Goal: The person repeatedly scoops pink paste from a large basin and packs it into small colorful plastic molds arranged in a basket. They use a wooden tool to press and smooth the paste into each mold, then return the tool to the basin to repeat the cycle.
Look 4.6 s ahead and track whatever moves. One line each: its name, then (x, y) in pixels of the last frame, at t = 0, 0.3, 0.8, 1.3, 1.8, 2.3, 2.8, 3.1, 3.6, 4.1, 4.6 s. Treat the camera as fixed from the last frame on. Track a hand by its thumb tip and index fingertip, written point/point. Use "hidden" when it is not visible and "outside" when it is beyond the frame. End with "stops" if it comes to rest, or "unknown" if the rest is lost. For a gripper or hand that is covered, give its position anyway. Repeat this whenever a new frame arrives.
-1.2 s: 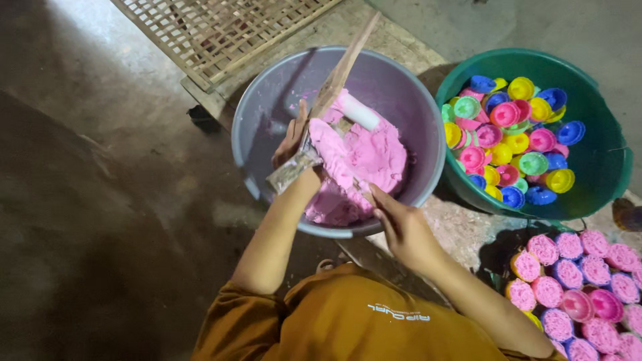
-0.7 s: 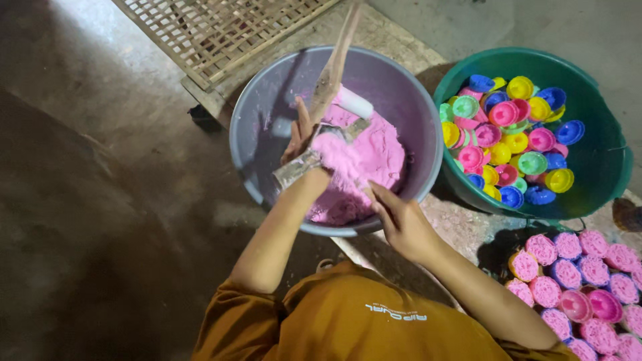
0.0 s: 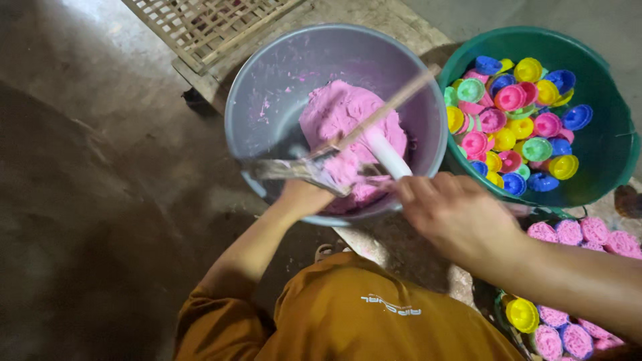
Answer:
wooden plunger with white piston: (363, 128) (377, 119) (328, 89) (312, 55) (268, 26) outside outside outside outside (610, 349) (608, 352)
wooden press base with brass cylinder: (321, 172) (330, 169) (303, 153) (307, 135) (261, 92) (472, 270) outside outside outside (570, 340) (568, 343)
flat wooden spatula: (386, 182) (398, 163) (396, 164) (375, 145) (360, 186) (358, 199) stops
left hand: (345, 180)/(343, 147) (358, 174)/(353, 145) (334, 159)/(319, 139) (333, 135)/(319, 99) (298, 111)/(293, 106) (491, 311)/(512, 281) outside outside (575, 275)/(598, 272) (545, 248)/(559, 254) (550, 247)/(566, 257)
right hand: (429, 215)/(404, 184) (442, 181)/(419, 163) (431, 187)/(423, 165) (386, 176)/(379, 156) (369, 196)/(365, 163) outside outside outside outside outside outside

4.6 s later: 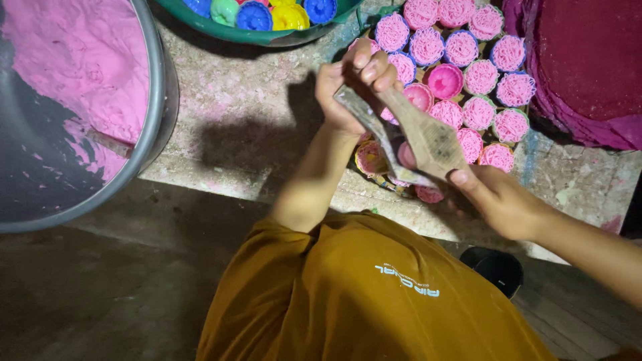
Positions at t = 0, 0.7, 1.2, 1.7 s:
wooden plunger with white piston: (435, 143) (434, 134) (440, 140) (511, 174)
wooden press base with brass cylinder: (401, 155) (402, 146) (406, 143) (472, 161)
left hand: (337, 63)/(356, 65) (350, 40)/(369, 47) (373, 67)/(392, 83) (341, 170)/(363, 145)
right hand: (456, 172)/(451, 198) (456, 166)/(452, 185) (457, 175)/(443, 174) (492, 224)/(468, 183)

